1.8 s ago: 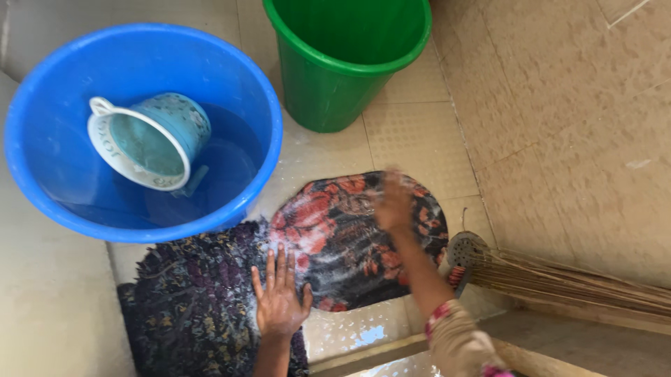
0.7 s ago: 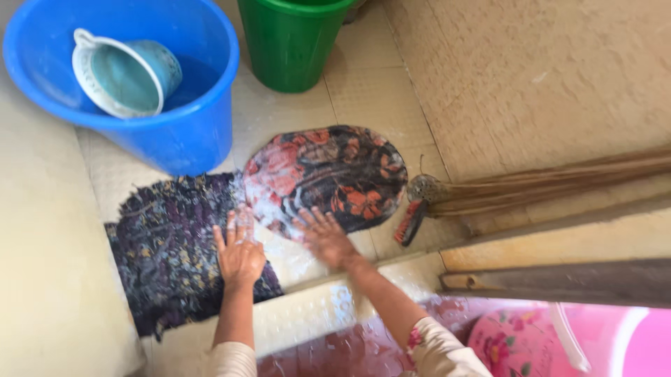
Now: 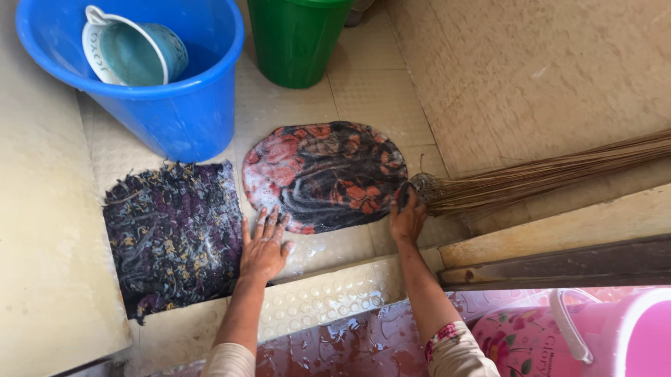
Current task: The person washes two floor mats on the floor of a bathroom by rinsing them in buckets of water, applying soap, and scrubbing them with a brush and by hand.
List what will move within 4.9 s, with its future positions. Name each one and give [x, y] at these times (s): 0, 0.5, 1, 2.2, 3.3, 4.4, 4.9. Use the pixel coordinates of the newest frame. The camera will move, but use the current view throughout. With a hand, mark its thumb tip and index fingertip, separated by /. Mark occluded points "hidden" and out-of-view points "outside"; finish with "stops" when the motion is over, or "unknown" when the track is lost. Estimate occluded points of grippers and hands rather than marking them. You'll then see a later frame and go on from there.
red and black scrub brush: [403, 200] [316, 200] [307, 206] [375, 191] [346, 178] [278, 227] [279, 217]
left hand: [292, 242]/[287, 212] [296, 248]/[283, 212] [295, 246]/[282, 210] [271, 247]/[245, 215] [273, 252]/[243, 217] [274, 256]/[234, 213] [274, 257]/[236, 213]
right hand: [392, 204]/[412, 188] [325, 218]/[310, 193] [317, 225]/[294, 201] [364, 198]/[375, 172] [343, 188]/[334, 172] [283, 237]/[268, 223] [280, 226]/[269, 205]

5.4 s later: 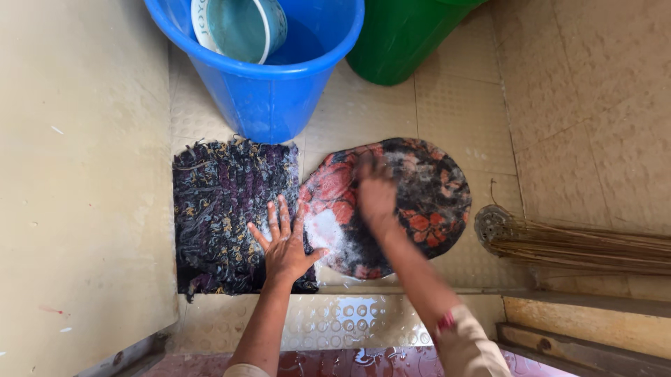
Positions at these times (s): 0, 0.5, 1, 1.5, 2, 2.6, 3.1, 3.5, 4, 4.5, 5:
red and black scrub brush: [370, 171] [399, 155] [349, 172] [311, 196] [335, 212] [384, 212] [471, 224] [366, 241] [316, 252] [374, 219] [418, 196]
left hand: [328, 254]/[300, 202] [326, 255]/[299, 202] [327, 252]/[298, 201] [327, 254]/[292, 202] [323, 255]/[295, 200] [324, 253]/[296, 198] [326, 253]/[299, 199] [321, 254]/[294, 201] [309, 271]/[297, 202] [314, 262]/[298, 203] [312, 263]/[296, 202]
right hand: [369, 177]/[371, 153] [393, 163]/[396, 137] [353, 187]/[350, 167] [320, 207]/[314, 184] [343, 223]/[337, 199] [389, 227]/[389, 218] [461, 231]/[476, 216] [375, 252]/[367, 236] [335, 264]/[334, 248] [375, 232]/[374, 237] [405, 193]/[421, 188]

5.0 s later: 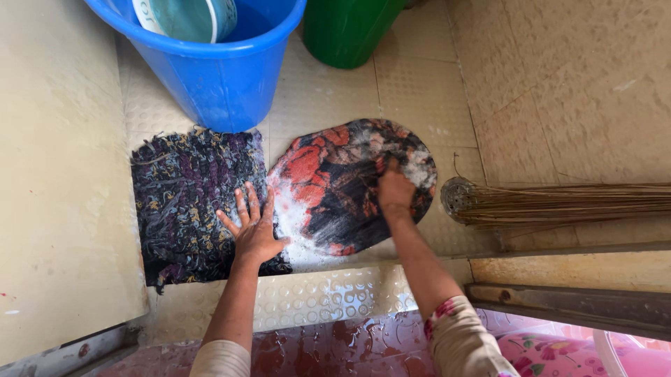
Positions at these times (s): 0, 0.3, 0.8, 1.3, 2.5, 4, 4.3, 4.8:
oval black mat with red flowers: [351, 186] [351, 186] [351, 186] [351, 186] [351, 186] [364, 181] [349, 179] [302, 188]
red and black scrub brush: [387, 170] [284, 215] [345, 183] [396, 162] [417, 186] [386, 193] [388, 192] [313, 198]
left hand: [290, 244]/[268, 186] [288, 240]/[270, 186] [292, 245]/[271, 186] [292, 245]/[270, 186] [294, 242]/[270, 184] [304, 202]/[298, 168] [287, 203]/[286, 161] [258, 205]/[235, 175]
right hand: [375, 168]/[390, 162] [291, 221]/[287, 201] [345, 195]/[349, 185] [393, 165]/[398, 155] [412, 188]/[411, 182] [382, 201]/[397, 174] [384, 198]/[396, 174] [316, 214]/[324, 175]

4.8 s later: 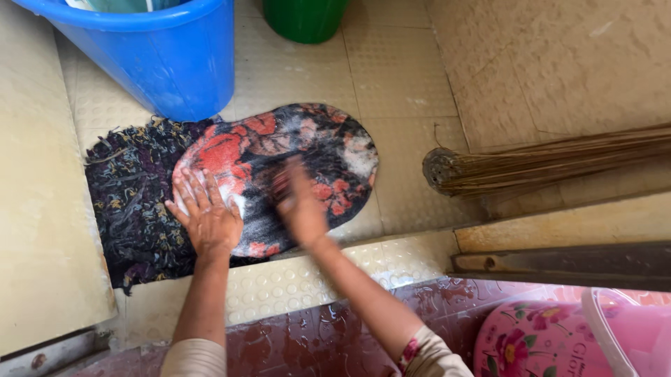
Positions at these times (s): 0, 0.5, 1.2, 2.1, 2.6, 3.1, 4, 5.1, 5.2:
red and black scrub brush: [283, 185] [345, 144] [287, 169] [314, 156] [254, 177] [231, 167] [333, 108] [318, 159] [355, 139]
right hand: [289, 201]/[291, 160] [345, 152]/[339, 120] [295, 178]/[281, 149] [319, 176]/[302, 141] [265, 190]/[237, 165] [256, 179]/[219, 157] [317, 119]/[319, 85] [328, 184]/[311, 152] [352, 148]/[347, 115]

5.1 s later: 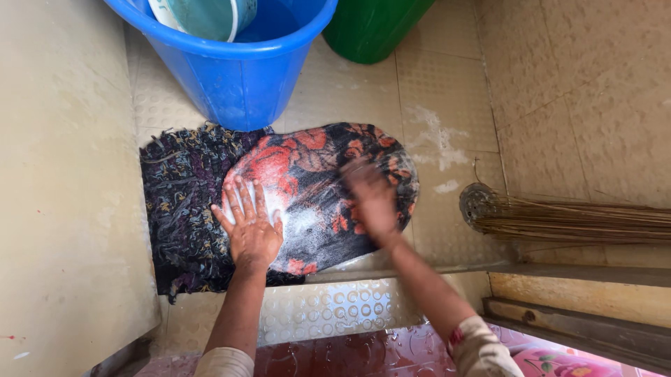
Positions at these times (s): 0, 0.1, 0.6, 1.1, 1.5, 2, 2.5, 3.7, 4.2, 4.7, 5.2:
red and black scrub brush: [356, 178] [398, 163] [357, 203] [316, 220] [351, 180] [382, 154] [367, 158] [372, 126] [353, 180] [322, 222] [417, 225]
right hand: [363, 205]/[351, 170] [392, 172]/[394, 139] [354, 218]/[342, 189] [322, 236]/[301, 204] [351, 197]/[350, 162] [376, 164]/[374, 131] [376, 164]/[356, 141] [364, 117]/[367, 109] [362, 193]/[338, 165] [335, 236]/[307, 207] [417, 236]/[427, 205]

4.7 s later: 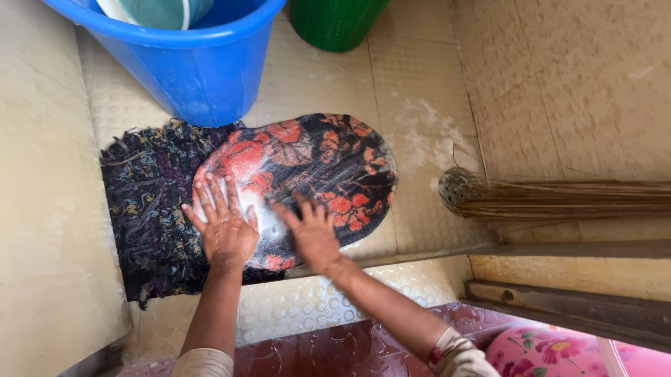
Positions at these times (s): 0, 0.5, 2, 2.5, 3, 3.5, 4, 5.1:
oval black mat with red flowers: [296, 190] [294, 191] [367, 172] [362, 164] stops
red and black scrub brush: [296, 215] [391, 211] [406, 225] [405, 205] [389, 173] [383, 196] [334, 222] [371, 178]
left hand: [250, 205]/[226, 176] [250, 207]/[225, 177] [322, 230]/[317, 188] [321, 242]/[305, 183] [322, 241]/[304, 184] [320, 238]/[308, 183] [311, 236]/[310, 179] [317, 234]/[311, 177]
right hand: [310, 228]/[278, 200] [392, 222]/[399, 190] [398, 229]/[422, 203] [397, 219]/[406, 186] [381, 178]/[380, 151] [386, 200]/[378, 188] [347, 227]/[339, 203] [367, 197]/[363, 165]

